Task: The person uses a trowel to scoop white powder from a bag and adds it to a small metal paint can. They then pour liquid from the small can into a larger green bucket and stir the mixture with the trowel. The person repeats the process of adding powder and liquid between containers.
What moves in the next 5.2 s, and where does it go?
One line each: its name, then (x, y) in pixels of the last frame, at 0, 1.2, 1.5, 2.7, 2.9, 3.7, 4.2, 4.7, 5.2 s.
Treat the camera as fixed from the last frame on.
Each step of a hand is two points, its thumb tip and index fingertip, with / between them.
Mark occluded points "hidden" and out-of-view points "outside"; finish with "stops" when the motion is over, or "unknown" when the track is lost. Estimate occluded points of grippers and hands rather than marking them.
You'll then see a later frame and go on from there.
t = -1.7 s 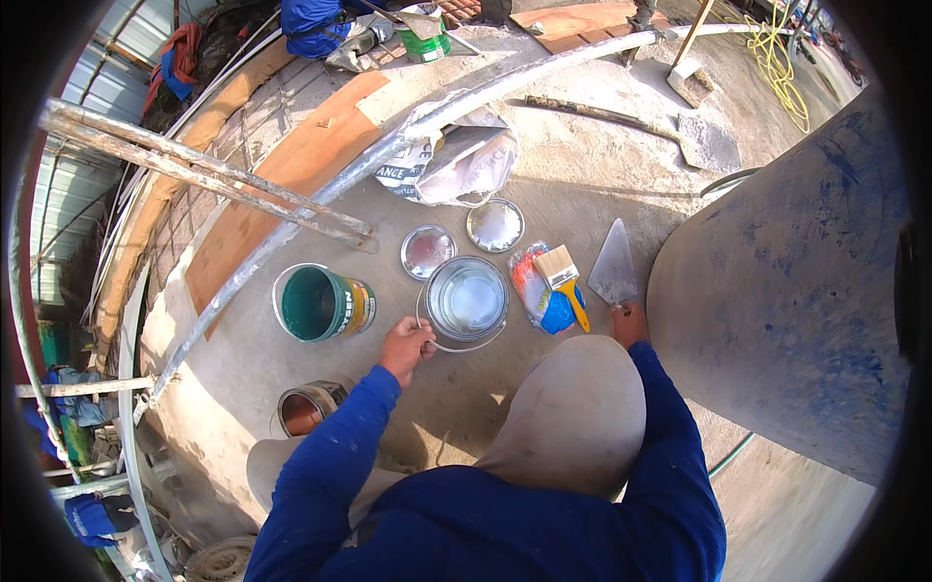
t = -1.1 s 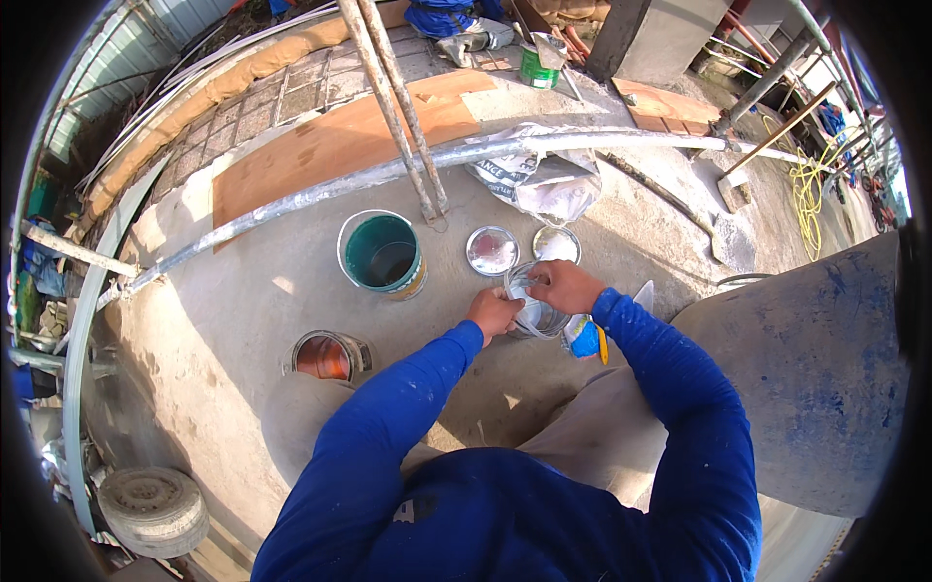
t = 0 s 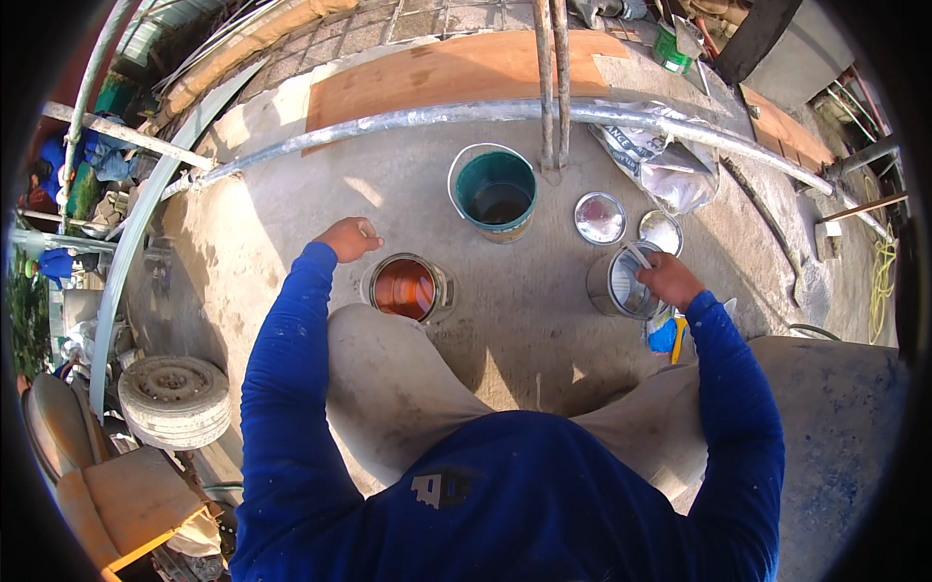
silver metal paint can with white handle: (623, 284) (592, 288) (579, 287) (437, 182) (426, 195) (433, 220) (427, 223) (430, 218) (430, 214)
metal can of reddish-brown liquid: (409, 288) (369, 254) (362, 240) (363, 224) stops
left hand: (381, 241)/(370, 242) (341, 226)/(343, 218) (338, 214)/(337, 207) (407, 266)/(424, 262) (384, 271)/(401, 270) (373, 273)/(384, 277) (365, 270)/(372, 271) (369, 263)/(375, 260) (367, 259)/(372, 256)
right hand: (639, 274)/(644, 278) (608, 300)/(606, 290) (584, 299)/(584, 287) (426, 202)/(415, 187) (405, 227)/(400, 209) (404, 242)/(402, 226) (402, 236)/(403, 219) (406, 229)/(411, 210) (405, 222)/(411, 201)

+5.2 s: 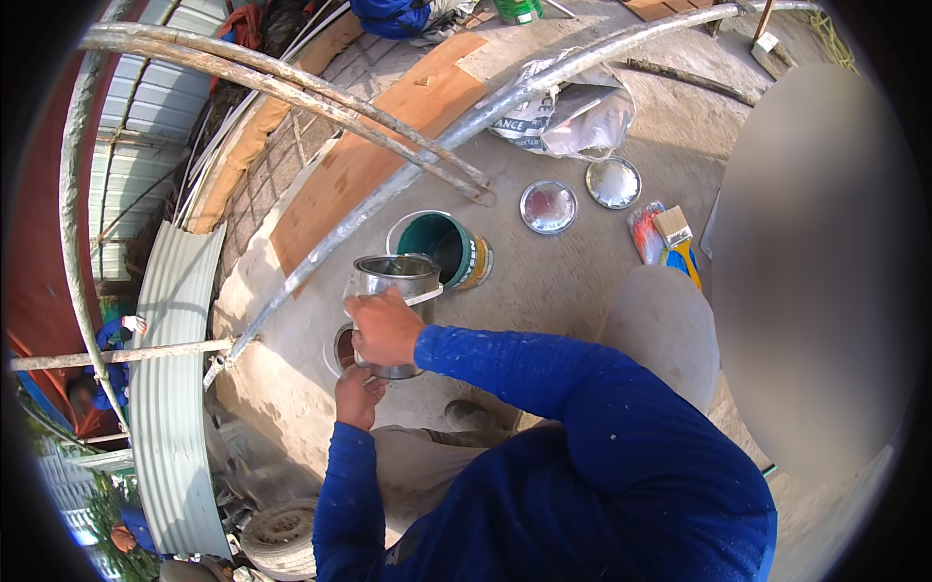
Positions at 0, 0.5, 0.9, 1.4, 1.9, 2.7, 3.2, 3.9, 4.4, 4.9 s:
left hand: (365, 370)/(368, 365) (358, 367)/(360, 361) (357, 365)/(359, 360) (356, 364)/(355, 356) (355, 358)/(356, 349) (354, 351)/(356, 340) (344, 365)/(345, 355) (352, 355)/(354, 343) (349, 358)/(350, 347) (358, 360)/(361, 351)
right hand: (361, 335)/(357, 316) (357, 330)/(354, 307) (356, 328)/(355, 306) (356, 330)/(357, 307) (358, 324)/(357, 299) (358, 309)/(354, 281) (355, 327)/(351, 303) (358, 313)/(354, 287) (359, 321)/(355, 295) (361, 329)/(351, 299)

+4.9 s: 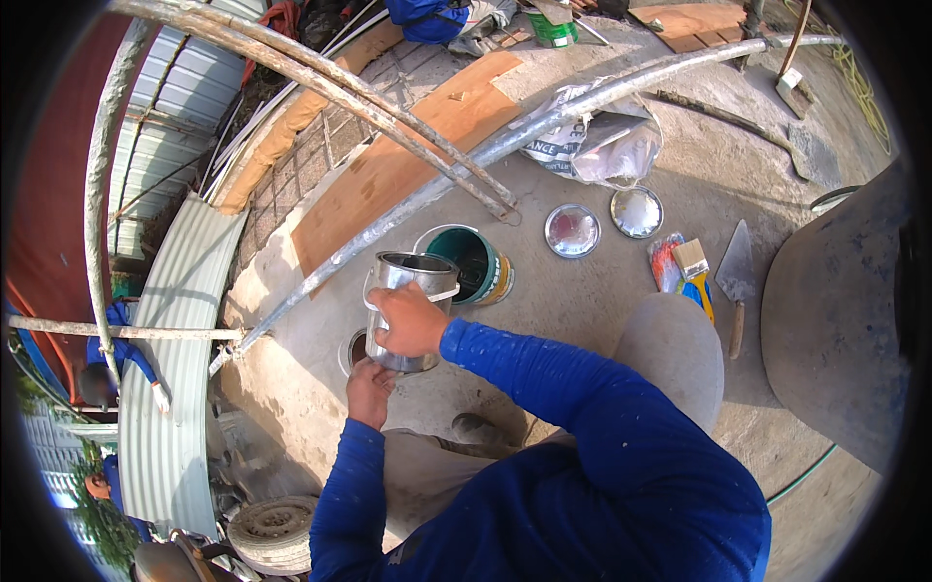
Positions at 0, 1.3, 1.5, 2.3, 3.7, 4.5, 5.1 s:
pointed steel trowel with wooden handle: (737, 274) (737, 274) (737, 274) (737, 274) (737, 274) (743, 276) (653, 188)
left hand: (374, 365)/(377, 356) (387, 361)/(398, 360) (388, 360)/(398, 360) (394, 340)/(374, 334) (386, 350)/(368, 339) (391, 346)/(370, 337) (394, 344)/(371, 336)
right hand: (382, 334)/(375, 304) (383, 348)/(378, 324) (384, 348)/(379, 324) (398, 340)/(389, 318) (502, 191)/(495, 179) (738, 320)/(742, 321) (687, 251)/(689, 248)

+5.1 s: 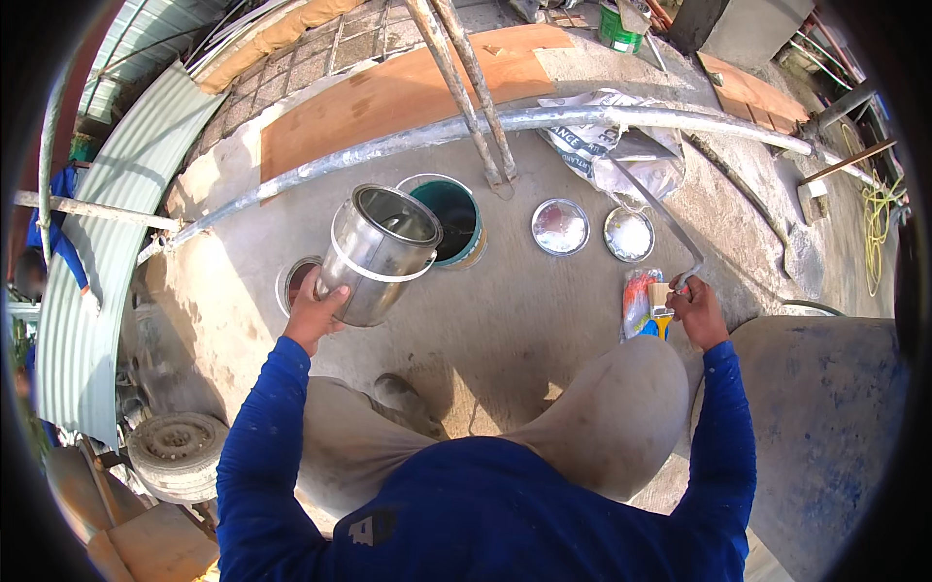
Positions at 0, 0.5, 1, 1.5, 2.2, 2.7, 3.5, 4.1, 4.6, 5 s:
pointed steel trowel with wooden handle: (667, 226) (550, 243) (529, 245) (516, 244) (511, 229) (518, 212) (540, 281) (526, 224) (515, 236) (507, 235)
right hand: (672, 295)/(674, 293) (615, 286)/(616, 277) (596, 288)/(596, 277) (588, 282)/(590, 273) (576, 266)/(576, 256) (565, 271)/(568, 263) (594, 296)/(605, 310) (587, 288)/(580, 277) (577, 303)/(572, 282) (567, 298)/(566, 281)

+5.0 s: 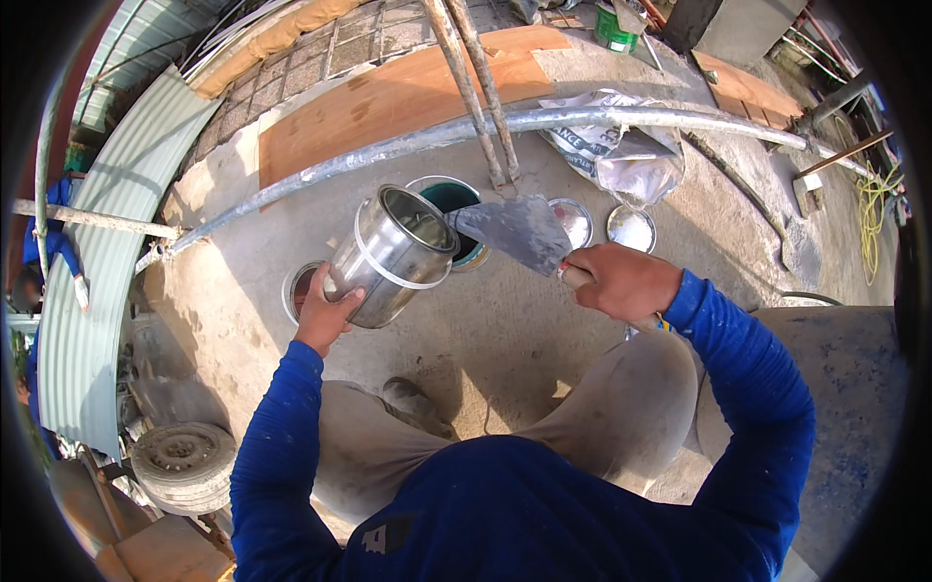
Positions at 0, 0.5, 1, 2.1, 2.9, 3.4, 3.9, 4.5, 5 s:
pointed steel trowel with wooden handle: (526, 234) (501, 225) (511, 225) (507, 231) (525, 259) (541, 240) (525, 229) (504, 219) (521, 225)
right hand: (581, 296)/(577, 279) (554, 294)/(549, 272) (555, 298)/(551, 270) (564, 304)/(558, 281) (573, 293)/(571, 290) (596, 280)/(589, 276) (588, 287)/(586, 269) (565, 285)/(560, 268) (577, 297)/(575, 272)

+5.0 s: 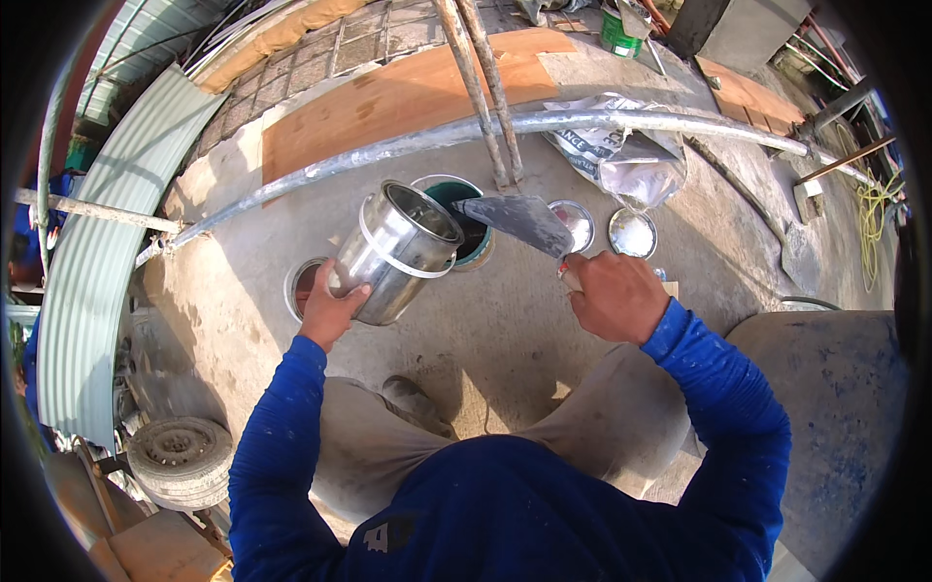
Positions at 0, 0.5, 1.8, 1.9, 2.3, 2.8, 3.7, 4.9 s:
right hand: (580, 296)/(579, 271) (591, 294)/(581, 278) (570, 274)/(568, 262) (572, 277)/(568, 265) (568, 295)/(567, 273) (561, 320)/(563, 289) (545, 283)/(549, 266) (550, 283)/(552, 270)

